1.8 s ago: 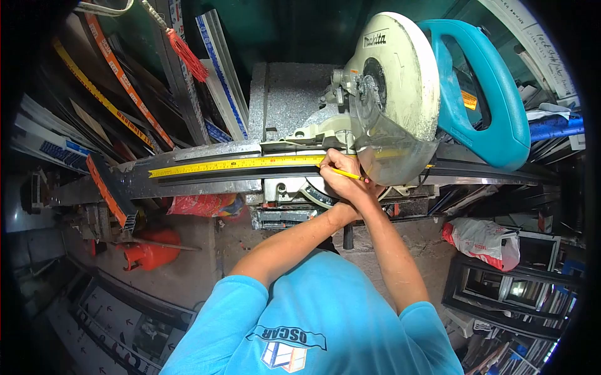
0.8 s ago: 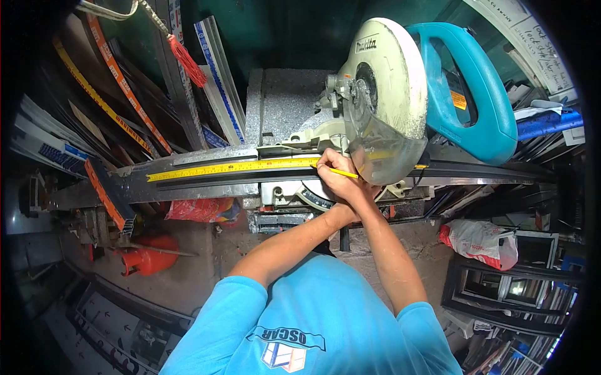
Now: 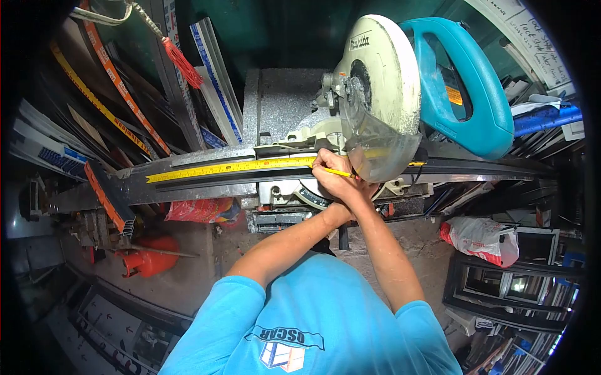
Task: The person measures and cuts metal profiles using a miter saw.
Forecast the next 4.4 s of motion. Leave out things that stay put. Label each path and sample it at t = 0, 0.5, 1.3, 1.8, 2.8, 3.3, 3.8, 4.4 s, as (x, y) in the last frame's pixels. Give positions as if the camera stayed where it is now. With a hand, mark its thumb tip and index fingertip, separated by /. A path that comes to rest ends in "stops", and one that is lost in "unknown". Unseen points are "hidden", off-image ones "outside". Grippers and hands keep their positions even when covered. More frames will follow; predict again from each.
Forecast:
yellow tape measure: (254, 165) (262, 165) (404, 190) (408, 199) (413, 212) (413, 212) (410, 214) (375, 219)
yellow pencil: (337, 172) (377, 217) (416, 193) (432, 214) (437, 165) (435, 165) (417, 211) (391, 226)
long black metal profile: (300, 174) (300, 174) (300, 174) (300, 174) (338, 165) (338, 164) (322, 164) (325, 164)
left hand: (359, 188)/(370, 174) (372, 202)/(379, 185) (329, 248)/(329, 242) (248, 192)/(244, 172) (257, 173)/(246, 160) (257, 173)/(247, 160) (248, 170)/(242, 155) (360, 221)/(363, 215)
right hand: (317, 166)/(321, 166) (356, 202)/(352, 195) (408, 186)/(418, 173) (424, 213)/(434, 201) (427, 155)/(429, 166) (428, 156)/(430, 166) (406, 213)/(420, 201) (372, 223)/(385, 209)

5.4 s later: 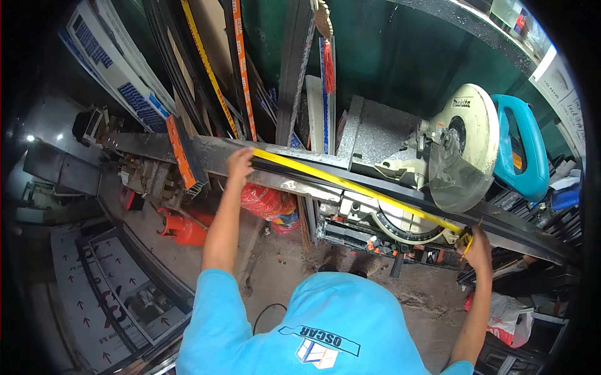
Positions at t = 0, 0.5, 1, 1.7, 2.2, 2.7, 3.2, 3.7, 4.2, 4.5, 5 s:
yellow tape measure: (357, 187) (361, 176) (369, 176) (368, 175) (360, 176) (361, 175) (361, 177) (362, 177) (363, 183) (385, 218) (430, 257)
yellow pencil: (469, 244) (462, 217) (459, 217) (459, 215) (459, 216) (456, 220) (455, 218) (458, 214) (458, 223) (454, 256) (439, 258)
long black metal profile: (394, 192) (394, 192) (394, 192) (394, 192) (394, 192) (394, 192) (394, 192) (394, 192) (394, 192) (394, 192) (407, 197)
left hand: (255, 150)/(255, 150) (240, 146)/(240, 148) (250, 148)/(238, 148) (250, 148)/(238, 148) (249, 148)/(238, 148) (250, 148)/(239, 148) (249, 149)/(238, 148) (249, 148)/(238, 148) (240, 146)/(233, 145) (297, 185)/(295, 178) (342, 183)/(337, 168)
right hand: (457, 246)/(467, 227) (454, 219)/(465, 197) (451, 217)/(455, 200) (449, 218)/(455, 203) (451, 218)/(455, 201) (453, 216)/(455, 202) (453, 216)/(455, 203) (453, 216)/(454, 203) (451, 225)/(454, 209) (446, 257)/(458, 236) (432, 265)/(442, 250)

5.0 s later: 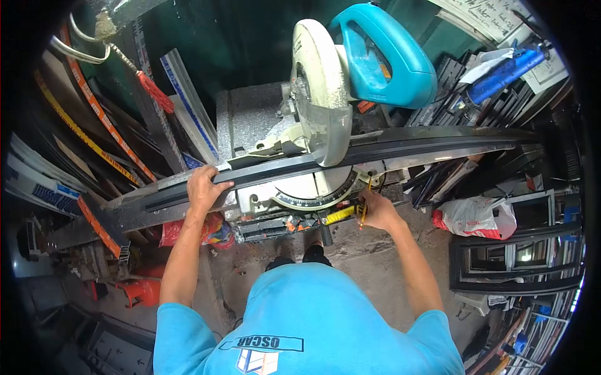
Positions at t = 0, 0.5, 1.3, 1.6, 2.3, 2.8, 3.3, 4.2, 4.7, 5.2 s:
yellow tape measure: (355, 210) (377, 202) (383, 202) stops
yellow pencil: (365, 206) (380, 198) (399, 152) (395, 152) (407, 151) (401, 155) (395, 160) (396, 157) (397, 156) (429, 16)
long black metal profile: (305, 163) (307, 163) (313, 164) (307, 166) (370, 149) (343, 156) (307, 166) (298, 172) (304, 168) (313, 162)
left hand: (230, 185)/(218, 174) (246, 180)/(231, 171) (243, 182)/(232, 171) (246, 182)/(233, 171) (239, 183)/(229, 170) (247, 181)/(232, 172) (246, 181)/(232, 173) (246, 182)/(232, 173) (247, 182)/(235, 173) (249, 181)/(239, 170)
right hand: (361, 217)/(364, 197) (373, 206)/(380, 193) (392, 145)/(403, 141) (385, 145)/(396, 135) (403, 141)/(410, 145) (402, 153)/(404, 150) (391, 154)/(397, 144) (396, 165)/(400, 152) (387, 149)/(390, 133) (386, 11)/(393, 5)

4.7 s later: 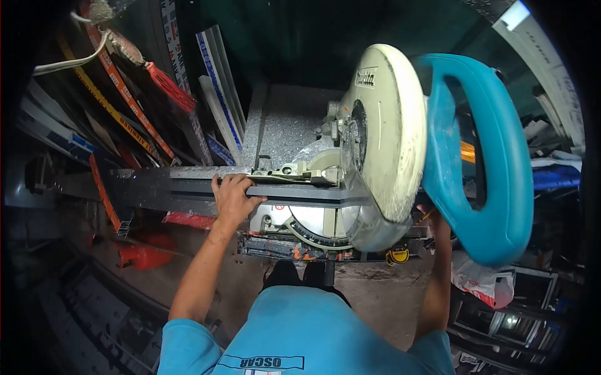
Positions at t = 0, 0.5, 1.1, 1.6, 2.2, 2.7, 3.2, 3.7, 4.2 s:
yellow pencil: (428, 215) (558, 145) (443, 272) (432, 276) (432, 274) (460, 279) (475, 268) (454, 287) (454, 286)
miter saw head with teal handle: (421, 150) (420, 149) (397, 205) (393, 209) (394, 208) (392, 208) (395, 206) (391, 210) (392, 209)
right hand: (420, 205)/(430, 188) (519, 109)/(518, 87) (428, 237)/(428, 234) (421, 243)/(426, 240) (421, 244)/(428, 235) (459, 243)/(428, 228) (469, 228)/(424, 248) (450, 252)/(419, 249) (446, 250)/(419, 247)

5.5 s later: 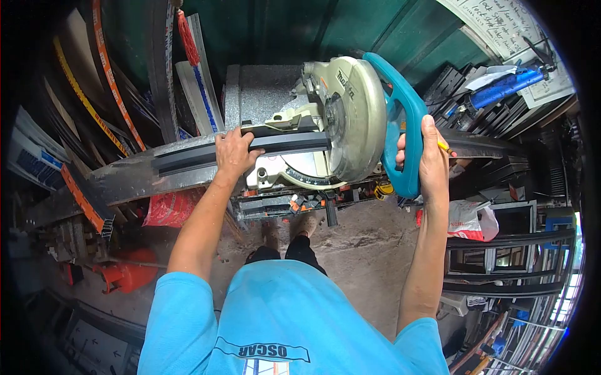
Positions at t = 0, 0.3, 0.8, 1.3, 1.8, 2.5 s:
yellow pencil: (444, 146) (440, 155) (428, 170) (419, 182) (415, 182) (403, 187)
long black metal profile: (317, 142) (316, 141) (314, 141) (310, 141) (310, 142) (296, 144)
miter saw head with teal handle: (374, 120) (372, 124) (368, 129) (364, 132) (369, 133) (378, 138)
right hand: (430, 116)/(410, 131) (429, 122)/(405, 134) (421, 138)/(398, 150) (415, 151)/(395, 161) (410, 153)/(393, 159) (404, 162)/(389, 166)

